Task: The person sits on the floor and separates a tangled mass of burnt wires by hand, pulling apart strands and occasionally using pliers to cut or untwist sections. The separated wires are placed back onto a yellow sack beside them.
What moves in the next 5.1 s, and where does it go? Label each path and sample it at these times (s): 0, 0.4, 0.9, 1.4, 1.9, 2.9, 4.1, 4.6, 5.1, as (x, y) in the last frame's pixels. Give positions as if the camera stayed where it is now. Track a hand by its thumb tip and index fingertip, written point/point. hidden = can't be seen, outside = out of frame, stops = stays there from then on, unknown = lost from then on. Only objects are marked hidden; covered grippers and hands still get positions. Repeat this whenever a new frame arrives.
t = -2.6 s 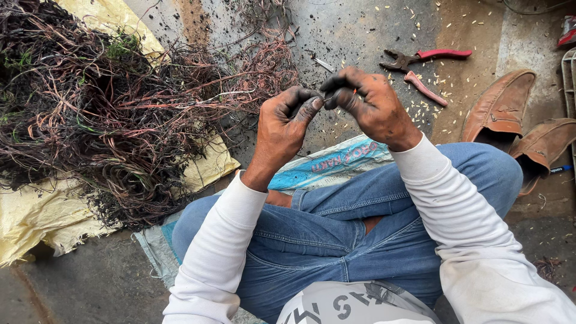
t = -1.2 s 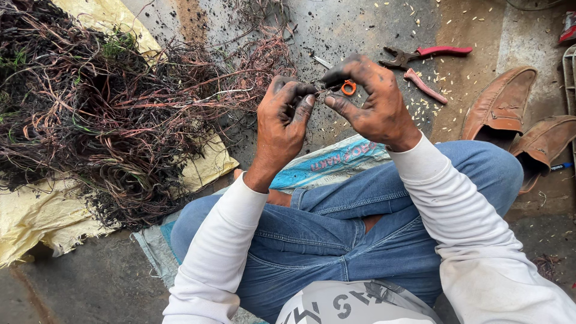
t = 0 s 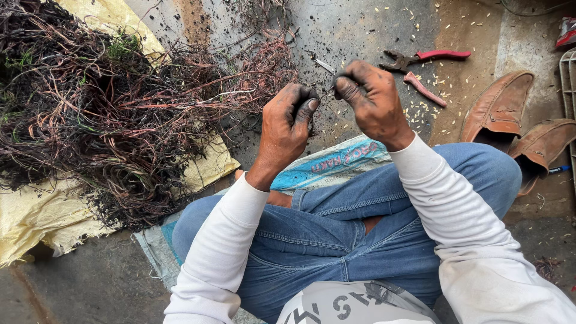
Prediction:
small tangle of burnt copper wire: (320, 97) (304, 108) (318, 109) (321, 101) (319, 110) (321, 103) (322, 98) (312, 109) (297, 96)
left hand: (315, 102)/(311, 100) (312, 100)/(307, 88) (320, 99)/(315, 94) (317, 100)/(314, 97) (315, 96)/(316, 96) (321, 101)/(318, 99) (313, 105)/(311, 99) (314, 99)/(310, 99) (298, 93)/(298, 88)
right hand: (337, 81)/(340, 87) (333, 89)/(334, 83) (325, 99)/(331, 89) (331, 83)/(327, 87) (333, 95)/(334, 89) (335, 99)/(338, 89) (336, 96)/(340, 91) (351, 71)/(357, 80) (375, 50)/(384, 57)

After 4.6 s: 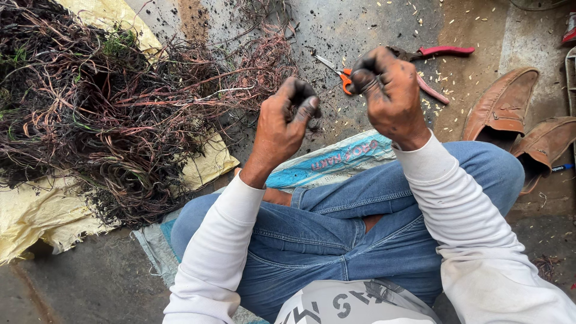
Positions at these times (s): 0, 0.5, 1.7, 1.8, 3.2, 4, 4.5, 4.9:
small tangle of burnt copper wire: (313, 106) (299, 93) (317, 94) (320, 95) (320, 93) (323, 100) (319, 96) (316, 96)
left hand: (315, 97)/(312, 96) (299, 90)/(299, 85) (313, 102)/(315, 93) (314, 103)/(317, 93) (315, 104)/(315, 91) (321, 107)/(321, 98) (315, 100)/(315, 99) (311, 96)/(314, 92)
right hand: (353, 68)/(360, 78) (378, 47)/(388, 54) (349, 77)/(345, 80) (353, 75)/(347, 81) (337, 83)/(339, 84) (330, 86)/(329, 89) (334, 85)/(323, 90) (320, 101)/(325, 92)

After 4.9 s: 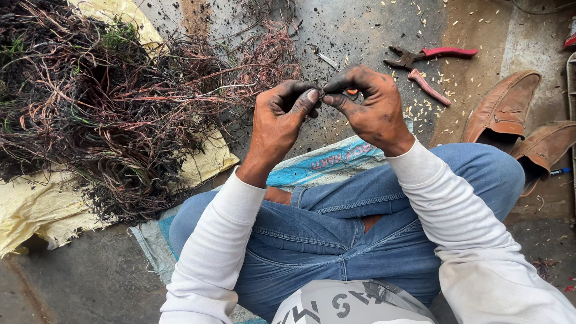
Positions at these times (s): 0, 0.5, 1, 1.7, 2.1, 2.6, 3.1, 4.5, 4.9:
small tangle of burnt copper wire: (320, 95) (317, 98) (319, 99) (317, 93) (323, 97) (318, 94) (318, 97) (308, 101) (307, 100)
left hand: (315, 95)/(318, 91) (308, 94)/(318, 86) (316, 98)/(320, 90) (315, 96)/(313, 89) (313, 97)/(316, 90) (315, 95)/(314, 87) (313, 96)/(310, 87) (320, 100)/(307, 84) (316, 99)/(303, 88)
right hand: (323, 100)/(328, 91) (326, 99)/(332, 90) (324, 102)/(330, 95) (325, 97)/(326, 87) (332, 88)/(329, 88) (324, 93)/(329, 88) (328, 85)/(331, 85) (325, 96)/(326, 90) (321, 100)/(330, 90)

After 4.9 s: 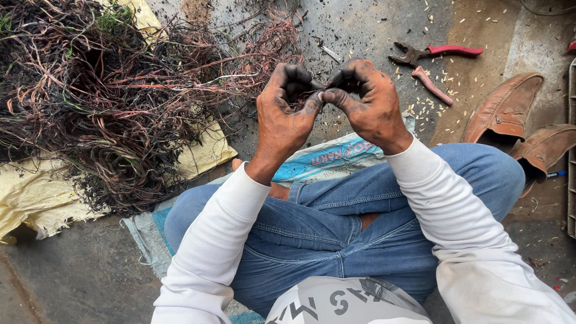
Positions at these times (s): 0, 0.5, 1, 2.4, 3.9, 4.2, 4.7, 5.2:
small tangle of burnt copper wire: (311, 95) (326, 100) (316, 96) (318, 94) (323, 97) (321, 101) (319, 92) (319, 98)
left hand: (320, 95)/(307, 83) (324, 101)/(310, 92) (319, 95)/(302, 88) (323, 95)/(308, 88) (323, 99)/(321, 89) (319, 100)/(323, 92) (314, 93)/(312, 78) (319, 96)/(322, 93)
right hand: (325, 95)/(335, 85) (340, 91)/(334, 95) (325, 95)/(326, 83) (327, 90)/(330, 81) (344, 77)/(339, 85) (376, 46)/(365, 55) (327, 96)/(333, 84) (327, 95)/(334, 83)

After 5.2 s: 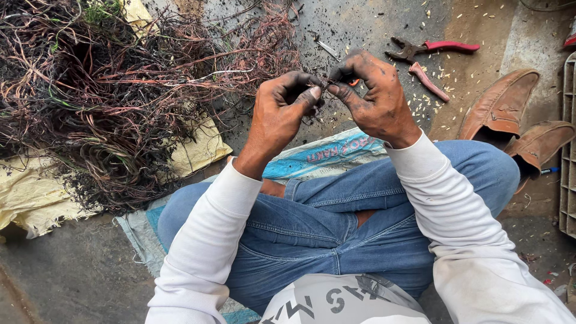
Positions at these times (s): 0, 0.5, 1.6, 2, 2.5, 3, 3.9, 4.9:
small tangle of burnt copper wire: (318, 92) (319, 91) (321, 95) (319, 91) (319, 91) (320, 83) stops
left hand: (317, 90)/(320, 87) (313, 84)/(317, 78) (322, 89)/(320, 85) (314, 84)/(319, 90) (316, 84)/(320, 90) (314, 82)/(316, 88) (318, 75)/(320, 89) (320, 82)/(322, 82)
right hand: (327, 89)/(334, 76) (326, 82)/(329, 71) (323, 88)/(332, 80) (323, 92)/(327, 88) (342, 69)/(332, 82) (324, 86)/(327, 79) (329, 79)/(335, 76) (332, 80)/(336, 73)

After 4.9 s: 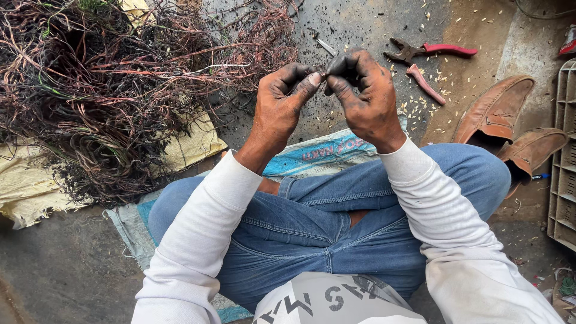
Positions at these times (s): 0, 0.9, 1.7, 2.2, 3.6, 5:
small tangle of burnt copper wire: (321, 77) (319, 75) (308, 88) (310, 91) (314, 82) (305, 88)
left hand: (318, 78)/(320, 78) (318, 85)/(322, 74) (321, 92)/(315, 85) (318, 99)/(312, 87) (314, 92)/(313, 79) (303, 70)/(306, 65)
right hand: (330, 76)/(334, 70) (330, 74)/(334, 69) (325, 81)/(331, 75) (324, 83)/(320, 80) (326, 74)/(327, 77) (324, 79)/(328, 74)

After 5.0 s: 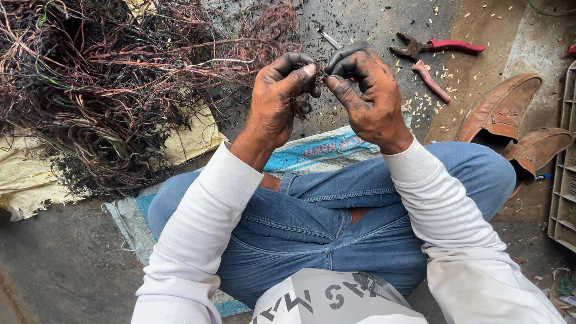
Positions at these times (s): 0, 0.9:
left hand: (308, 69)/(311, 64) (322, 85)/(318, 79)

